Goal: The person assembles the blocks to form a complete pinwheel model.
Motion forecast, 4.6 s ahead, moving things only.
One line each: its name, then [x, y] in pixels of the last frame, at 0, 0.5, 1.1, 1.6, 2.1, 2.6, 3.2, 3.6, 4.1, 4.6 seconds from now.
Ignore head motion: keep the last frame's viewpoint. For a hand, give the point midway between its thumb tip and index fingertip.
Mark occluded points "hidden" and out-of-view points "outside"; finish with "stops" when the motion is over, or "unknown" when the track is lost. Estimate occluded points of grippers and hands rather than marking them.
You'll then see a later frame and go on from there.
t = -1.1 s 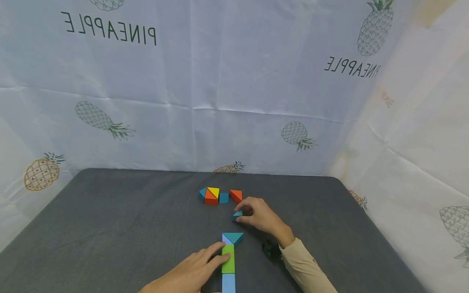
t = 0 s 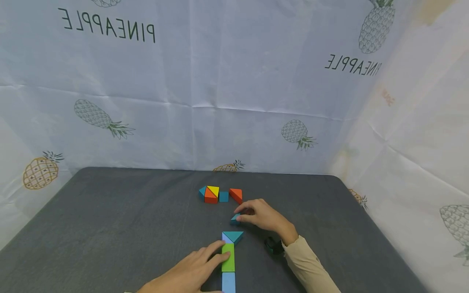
teal triangular block: [235, 220] [233, 224] [229, 227] stops
right hand: [235, 220] [232, 223] [228, 227] [227, 230] [226, 229] [227, 226] [230, 218] [232, 213] [235, 206] [234, 199]

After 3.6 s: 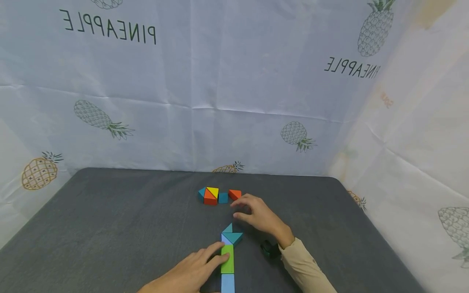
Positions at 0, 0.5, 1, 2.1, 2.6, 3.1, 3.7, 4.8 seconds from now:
orange triangular block: [236, 195] [236, 195] [236, 195] [236, 197] [235, 200] [234, 204] [233, 206] [228, 213]
right hand: [232, 214] [234, 207] [233, 200] [233, 202] [232, 205] [232, 209] [229, 210] [227, 211]

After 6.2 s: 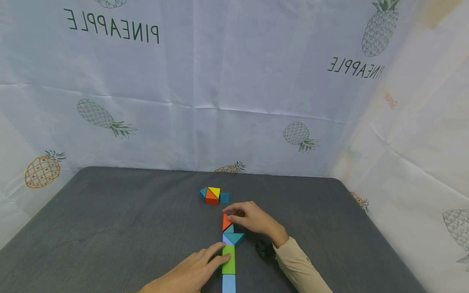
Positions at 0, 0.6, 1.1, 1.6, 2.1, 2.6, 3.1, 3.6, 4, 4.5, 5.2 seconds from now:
left hand: [227, 282] [227, 283] [227, 282] [226, 283] [227, 282] [226, 266] [217, 243] [217, 221] [220, 211] [223, 204] [225, 200]
right hand: [225, 218] [224, 220] [225, 217] [227, 218] [230, 227] [228, 238] [227, 245] stops

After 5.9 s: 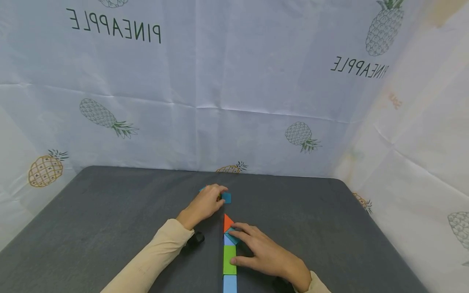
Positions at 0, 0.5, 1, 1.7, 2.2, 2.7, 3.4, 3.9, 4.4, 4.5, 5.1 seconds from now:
teal triangular block: [226, 198] [226, 198] [226, 198] [225, 205] [221, 204] [220, 207] [218, 206] [215, 206] [216, 211] [216, 212] [215, 218]
left hand: [225, 198] [225, 199] [228, 201] [224, 207] [221, 206] [219, 209] [216, 206] [217, 209] [216, 214] [216, 215] [216, 221]

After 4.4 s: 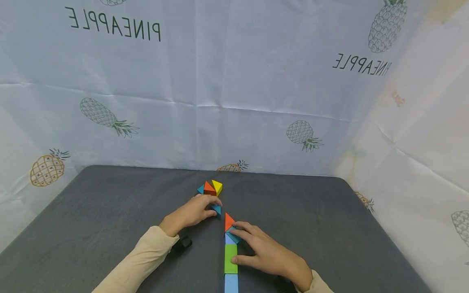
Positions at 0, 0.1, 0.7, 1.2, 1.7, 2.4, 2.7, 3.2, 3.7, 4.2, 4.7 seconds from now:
teal triangular block: [217, 210] [217, 211] [216, 217] [217, 221] [220, 224] stops
left hand: [217, 213] [217, 214] [217, 220] [217, 223] [218, 227] [219, 228] [219, 228] [219, 227] [215, 220] [212, 210] [211, 201]

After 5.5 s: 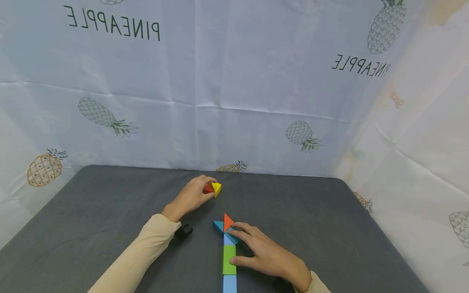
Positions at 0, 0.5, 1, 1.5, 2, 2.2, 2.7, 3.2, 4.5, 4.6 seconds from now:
yellow triangular block: [217, 188] [217, 188] [217, 187] [218, 188] [219, 187] [219, 188] [216, 191] [214, 194] [205, 211] [204, 212]
left hand: [215, 191] [217, 190] [216, 191] [218, 189] [218, 189] [218, 190] [215, 194] [213, 198] [205, 216] [204, 218]

